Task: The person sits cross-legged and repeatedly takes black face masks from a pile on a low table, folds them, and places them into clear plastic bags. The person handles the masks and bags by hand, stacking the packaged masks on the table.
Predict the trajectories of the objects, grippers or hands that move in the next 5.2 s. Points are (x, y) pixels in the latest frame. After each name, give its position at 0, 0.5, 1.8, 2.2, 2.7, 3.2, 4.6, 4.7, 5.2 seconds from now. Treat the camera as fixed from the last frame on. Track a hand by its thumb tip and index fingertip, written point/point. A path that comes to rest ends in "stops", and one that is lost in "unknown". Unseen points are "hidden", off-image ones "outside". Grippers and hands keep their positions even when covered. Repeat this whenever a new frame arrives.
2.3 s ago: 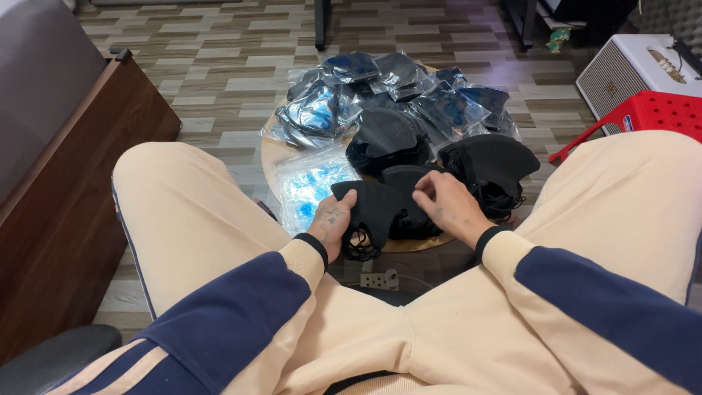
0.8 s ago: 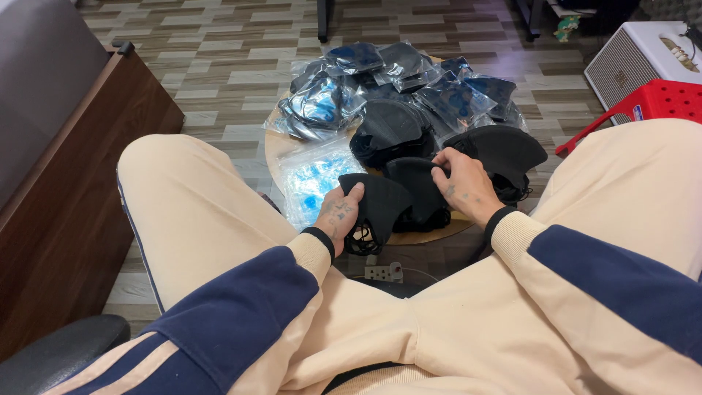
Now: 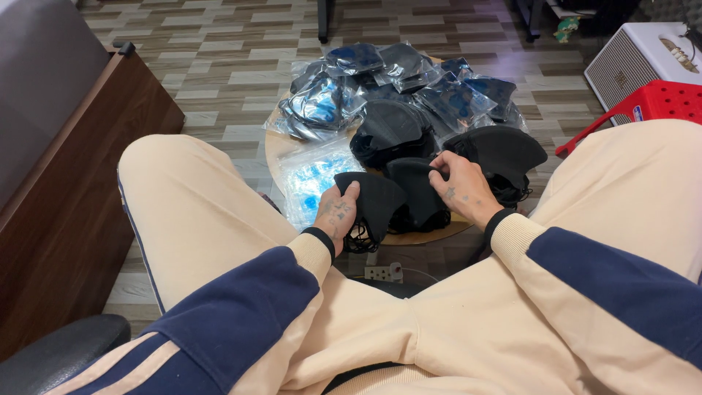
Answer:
stack of black face masks: (375, 201) (362, 197) (399, 193) (399, 195) (388, 202) (377, 200) (381, 201) stops
black face mask: (417, 183) (416, 187) (399, 191) hidden hidden hidden hidden hidden hidden
black face mask: hidden hidden hidden hidden hidden (410, 176) (415, 182) (416, 181) (387, 198)
left hand: (362, 177)/(348, 182) (340, 180)/(331, 185) (363, 151)/(383, 148) (380, 159)/(392, 160) (379, 180)/(373, 188) (368, 182)/(351, 193) (369, 184)/(354, 193) (370, 183)/(354, 192) (382, 171)/(369, 183)
right hand: (430, 174)/(429, 170) (432, 166)/(429, 171) (410, 170)/(406, 188) (406, 171)/(407, 190) (404, 180)/(400, 186) (422, 194)/(427, 171) (430, 176)/(435, 168) (432, 169)/(433, 164) (398, 181)/(392, 179)

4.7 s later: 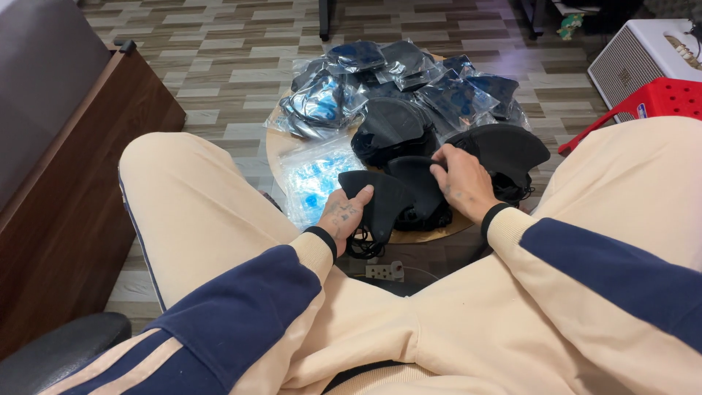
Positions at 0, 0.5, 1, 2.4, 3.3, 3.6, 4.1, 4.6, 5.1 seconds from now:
stack of black face masks: (383, 201) (382, 204) (391, 201) (378, 198) (361, 192) (376, 203) (391, 199) (396, 188) (396, 196)
black face mask: (418, 180) (388, 197) (394, 197) hidden hidden hidden hidden hidden hidden
black face mask: hidden hidden hidden (413, 174) (428, 167) (394, 189) (392, 196) hidden hidden
left hand: (372, 182)/(356, 191) (384, 169)/(371, 182) (369, 142)/(381, 174) (361, 174)/(351, 182) (339, 174)/(331, 182) (366, 170)/(358, 181) (376, 151)/(382, 177) (355, 142)/(373, 141) (390, 163)/(393, 175)
right hand: (434, 168)/(435, 162) (399, 180)/(393, 177) (407, 178)/(412, 172) (420, 202)/(419, 191) (454, 150)/(452, 145) (414, 177)/(410, 173) (406, 186)/(413, 176) (412, 169)/(406, 183) (401, 171)/(402, 188)

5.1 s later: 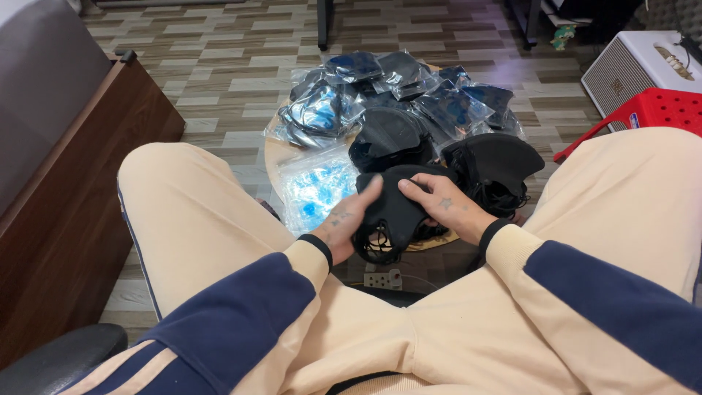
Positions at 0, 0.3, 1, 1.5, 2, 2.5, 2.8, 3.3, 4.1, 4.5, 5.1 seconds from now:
stack of black face masks: (393, 205) (380, 206) (373, 205) (358, 200) (380, 210) (388, 209) (391, 200) (391, 204) (377, 206) (375, 206) (361, 202)
black face mask: hidden (406, 178) (411, 191) (432, 172) (389, 200) (389, 207) hidden hidden hidden hidden hidden
left hand: (387, 174)/(390, 185) (366, 185)/(361, 197) (353, 185)/(341, 195) (336, 181)/(326, 187) (384, 179)/(375, 188) (377, 175)/(372, 192) (350, 154)/(372, 158) (373, 162)/(392, 168) (357, 185)/(344, 196) (358, 186)/(342, 196) (343, 184)/(331, 190)
right hand: (398, 180)/(399, 197) (408, 185)/(409, 187) (427, 188)/(432, 175) (450, 154)/(447, 151) (400, 187)/(402, 179) (399, 185)/(404, 177) (404, 176)/(404, 195) (400, 178)/(399, 195) (420, 209)/(426, 177) (427, 191)/(431, 178) (420, 177)/(414, 178)

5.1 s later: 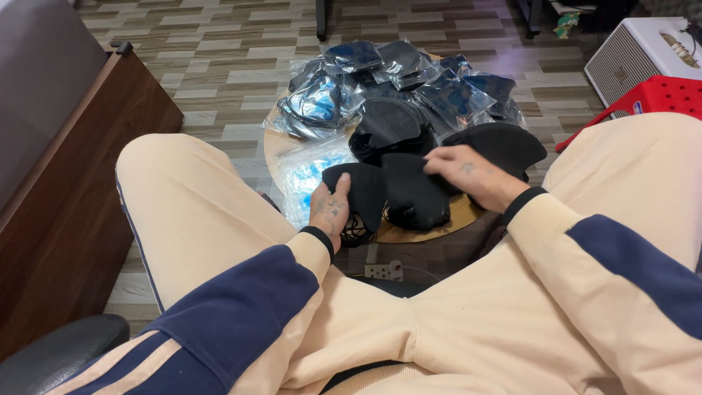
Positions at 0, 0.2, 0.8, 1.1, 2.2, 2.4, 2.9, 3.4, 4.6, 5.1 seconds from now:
stack of black face masks: (362, 193) (376, 201) (387, 200) (389, 199) (380, 196) (373, 194) (376, 196) (376, 195) (391, 198) (395, 189)
black face mask: (412, 184) (389, 194) (391, 197) (389, 197) hidden hidden hidden hidden hidden hidden
black face mask: hidden hidden hidden hidden hidden (409, 175) (409, 175) (413, 178) (392, 195) hidden
left hand: (344, 175)/(332, 182) (370, 167)/(360, 174) (387, 165)/(377, 176) (379, 166)/(377, 180) (376, 174)/(364, 185) (361, 176)/(347, 185) (363, 178)/(347, 187) (360, 176)/(344, 185) (374, 141)/(376, 174) (346, 148)/(367, 145)
right hand: (421, 168)/(416, 169) (403, 181)/(402, 173) (405, 183)/(410, 179) (404, 179)/(410, 171) (409, 168)/(413, 179) (421, 191)/(424, 174) (423, 199)/(430, 161) (426, 170)/(427, 158) (408, 180)/(416, 176) (413, 165)/(404, 178)

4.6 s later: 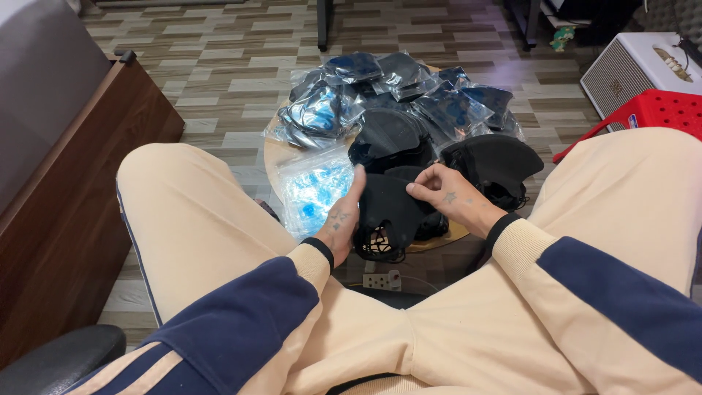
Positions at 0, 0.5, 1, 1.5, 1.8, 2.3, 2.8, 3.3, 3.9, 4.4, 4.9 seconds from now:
stack of black face masks: (389, 207) (393, 198) (394, 204) (376, 200) (379, 202) (377, 201) (366, 195) (383, 209) (391, 202) (397, 200) (400, 190)
black face mask: hidden hidden hidden (409, 182) (409, 182) (418, 187) (423, 189) (388, 203) (391, 200) hidden hidden
left hand: (373, 153)/(375, 184) (345, 158)/(366, 155) (390, 178)/(392, 184) (369, 184)/(349, 190) (369, 186)/(349, 190) (369, 187)/(350, 191) (348, 187)/(332, 191) (387, 185)/(370, 191) (376, 168)/(382, 184) (360, 159)/(379, 163) (380, 185)/(377, 186)
right hand: (407, 189)/(415, 185) (411, 174)/(403, 187) (404, 176)/(402, 192) (421, 202)/(419, 195) (420, 208)/(420, 197) (437, 175)/(438, 169) (449, 166)/(446, 169) (407, 196)/(411, 191) (403, 182)/(402, 193) (406, 172)/(402, 189) (397, 184)/(400, 179)

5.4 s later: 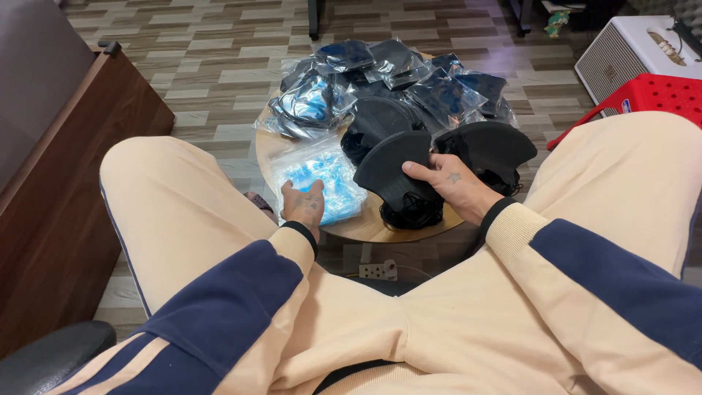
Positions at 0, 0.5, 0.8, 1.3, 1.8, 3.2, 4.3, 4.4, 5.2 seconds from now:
stack of black face masks: (395, 168) (396, 168) (397, 166) (399, 164) (397, 165) (390, 176) (371, 129) (359, 121) (442, 97)
clear plastic bag: (317, 179) (318, 178) (318, 175) (316, 165) (324, 146) (379, 164) (375, 128) (366, 119) (435, 90)
left hand: (317, 179)/(288, 184) (311, 183)/(279, 187) (277, 183)/(274, 199) (301, 159)/(283, 158) (316, 134)/(309, 134) (405, 165)/(399, 148) (360, 123)/(353, 128) (351, 115)/(346, 122) (421, 127)/(422, 122)
right hand: (399, 165)/(406, 157) (399, 167)/(406, 159) (402, 163)/(407, 158) (408, 161)/(409, 162) (400, 161)/(399, 156) (406, 170)/(403, 162) (430, 126)/(429, 133) (438, 130)/(437, 137) (460, 115)/(461, 118)

